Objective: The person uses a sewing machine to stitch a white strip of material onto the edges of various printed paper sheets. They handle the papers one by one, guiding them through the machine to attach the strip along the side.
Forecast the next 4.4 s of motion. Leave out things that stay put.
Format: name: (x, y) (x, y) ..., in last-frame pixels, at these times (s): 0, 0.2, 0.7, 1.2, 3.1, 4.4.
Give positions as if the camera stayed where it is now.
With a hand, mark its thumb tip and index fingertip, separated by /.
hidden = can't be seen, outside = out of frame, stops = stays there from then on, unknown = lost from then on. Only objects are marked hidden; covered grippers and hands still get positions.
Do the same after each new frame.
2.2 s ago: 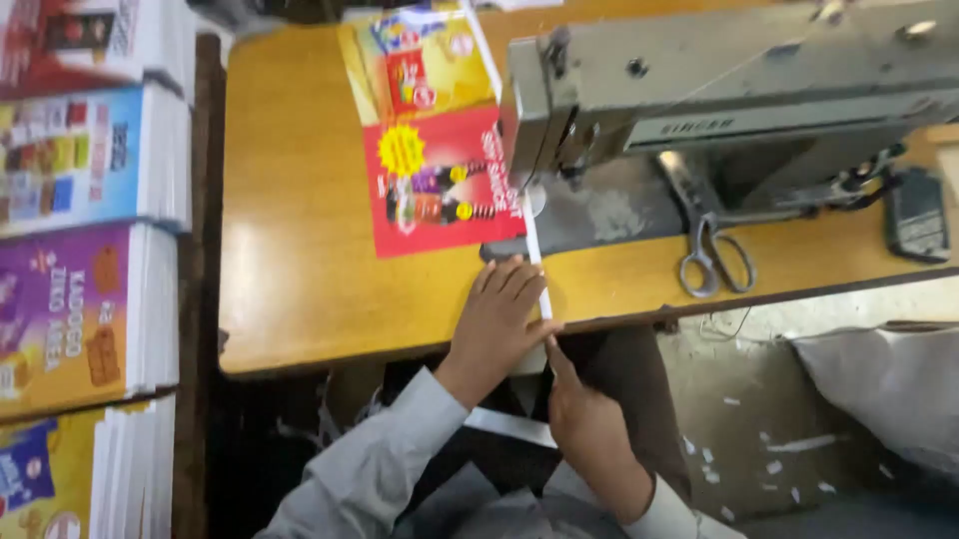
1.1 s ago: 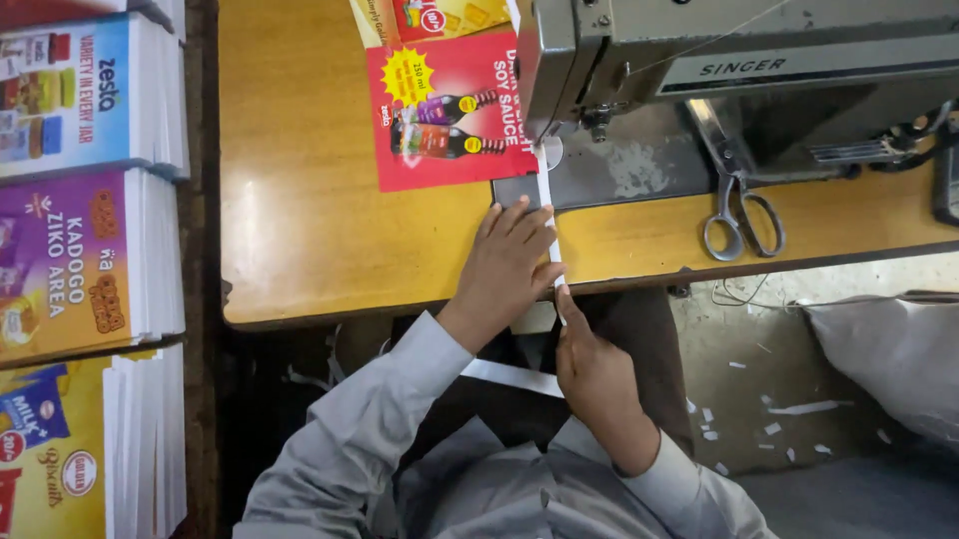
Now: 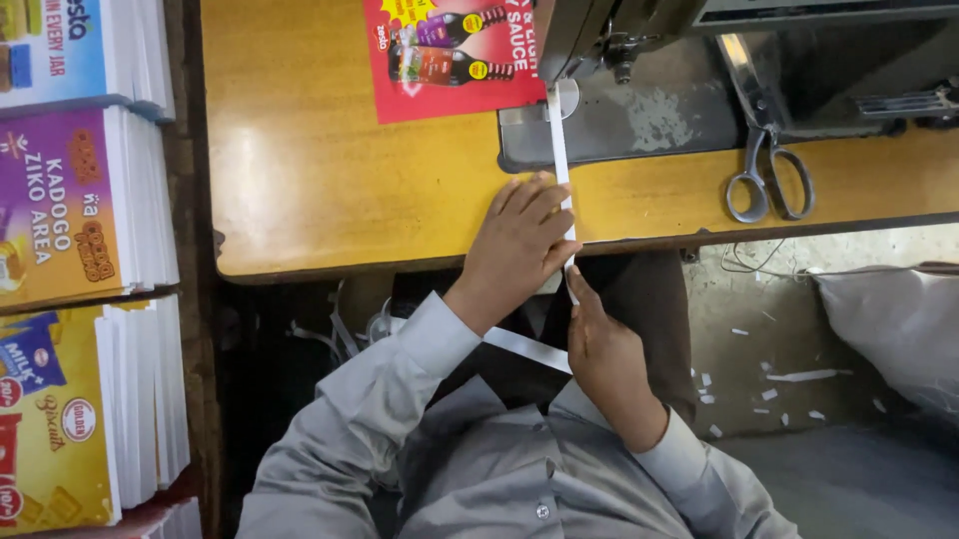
left hand: (588, 245)/(572, 219) (589, 244)/(571, 221) (574, 249)/(571, 230) (577, 250)/(573, 231) outside (579, 251)/(576, 224)

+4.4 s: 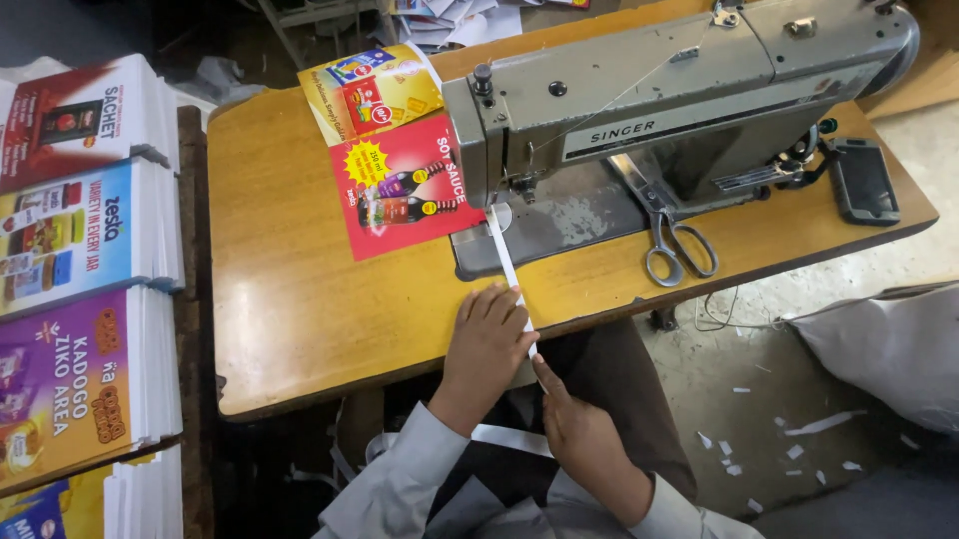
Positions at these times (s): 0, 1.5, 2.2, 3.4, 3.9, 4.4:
white fabric strip: (508, 269) (498, 253) (501, 245) (502, 248) (501, 260) (500, 260)
red soy sauce sheet: (405, 189) (394, 165) (383, 127) (381, 125) (378, 172) (352, 189)
left hand: (534, 337)/(525, 315) (525, 298)/(509, 279) (514, 287)/(513, 276) (503, 287)/(513, 264) (520, 275)/(505, 264) (516, 276)/(512, 265)
right hand: (546, 406)/(540, 361) (534, 368)/(520, 325) (531, 330)/(522, 296) (534, 336)/(521, 295) (537, 354)/(523, 310) (539, 358)/(522, 313)

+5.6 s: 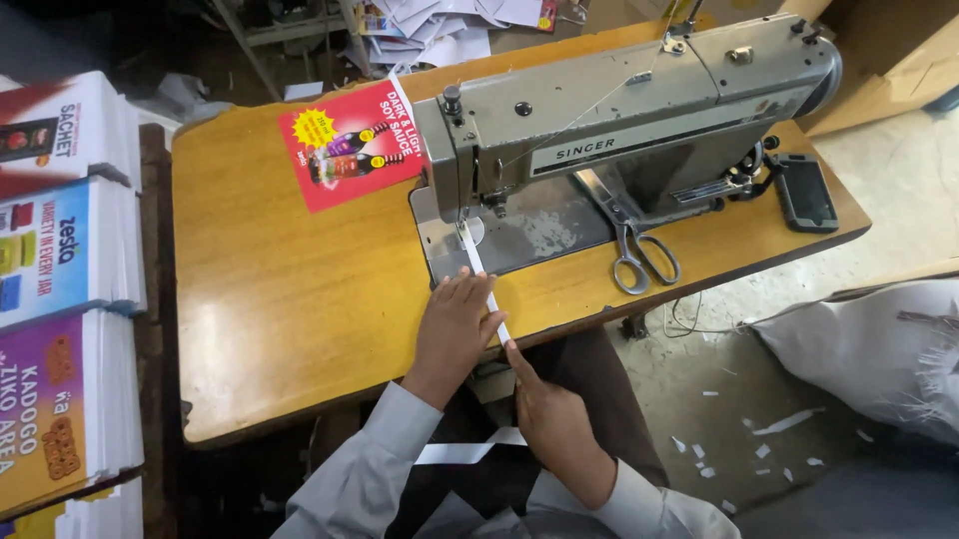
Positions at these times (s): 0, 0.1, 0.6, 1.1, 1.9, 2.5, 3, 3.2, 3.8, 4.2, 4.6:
left hand: (502, 314)/(491, 285) (502, 315)/(492, 291) (501, 326)/(490, 327) (503, 334)/(497, 332) (508, 334)/(495, 315) (503, 331)/(495, 320) (503, 333)/(496, 317) (503, 333)/(496, 315) (504, 336)/(495, 323) stops

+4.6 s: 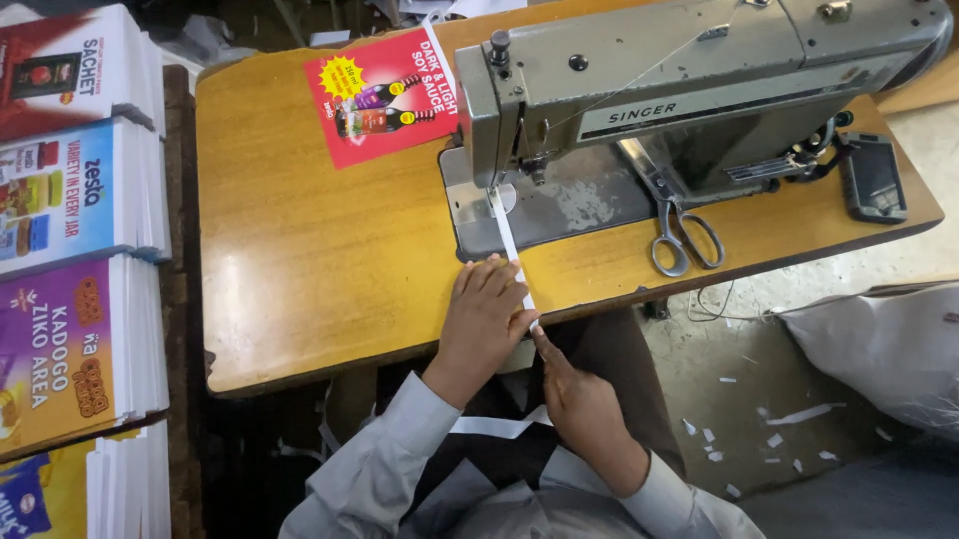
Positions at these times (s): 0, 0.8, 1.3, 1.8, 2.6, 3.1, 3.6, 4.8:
white fabric strip: (511, 249) (505, 245) (504, 237) (500, 228) (503, 253) (497, 261) (499, 268) (546, 256)
red soy sauce sheet: (384, 96) (353, 160) hidden hidden hidden (351, 39) (351, 39) hidden
metal scissors: (670, 207) (670, 207) (670, 207) (670, 207) (663, 211) (671, 218) (685, 221) hidden
left hand: (531, 312)/(523, 298) (534, 294)/(520, 279) (514, 259)/(505, 242) (489, 258)/(505, 244) (440, 148)/(442, 136) (469, 131)/(471, 142) (468, 151)/(472, 156) (500, 138)/(488, 141)
right hand: (549, 374)/(539, 330) (543, 356)/(528, 320) (535, 323)/(525, 288) (524, 292)/(513, 262) (633, 245)/(645, 222) (657, 246)/(665, 246) (676, 241)/(681, 250) unknown

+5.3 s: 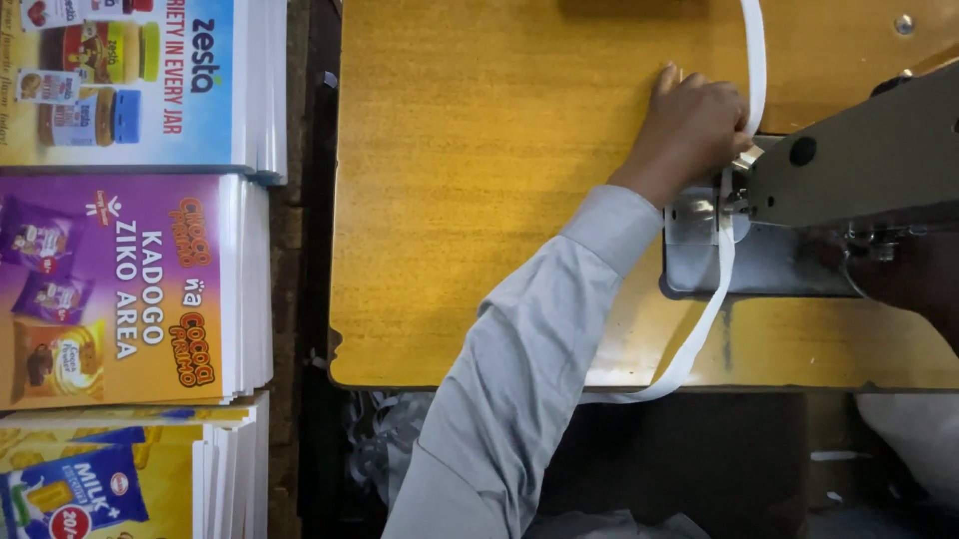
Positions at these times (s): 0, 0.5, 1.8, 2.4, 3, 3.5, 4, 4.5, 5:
white fabric strip: (721, 292) (704, 289) (693, 316) (694, 279) (695, 279) (693, 269) (689, 271) stops
metal scissors: hidden (898, 258) (902, 239) stops
left hand: (753, 129)/(735, 139) (738, 85)/(684, 44) outside (755, 421)/(726, 395) (752, 342)/(748, 295) (755, 361)/(739, 326) (774, 362)/(748, 328) (767, 381)/(748, 342) (765, 381)/(746, 342)

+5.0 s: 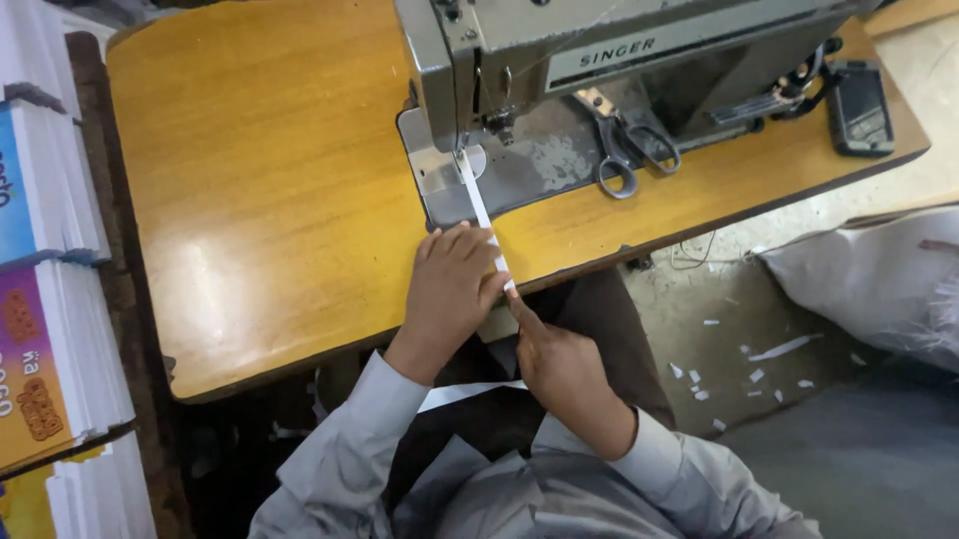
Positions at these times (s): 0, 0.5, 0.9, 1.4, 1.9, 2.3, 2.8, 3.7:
white fabric strip: (482, 217) (478, 216) (474, 214) (475, 199) (482, 205) (481, 209) (476, 216) (477, 218)
left hand: (514, 275)/(497, 252) (515, 279)/(497, 252) (507, 264)/(491, 240) (500, 236)/(483, 211) (502, 241)/(489, 215) (505, 276)/(500, 262) (517, 261)/(488, 225) (500, 244)/(478, 213)
right hand: (532, 335)/(512, 296) (525, 332)/(507, 298) (517, 317)/(500, 286) (508, 296)/(496, 260) (520, 317)/(506, 274) (525, 329)/(516, 290) (524, 329)/(503, 290) (520, 311)/(504, 274)

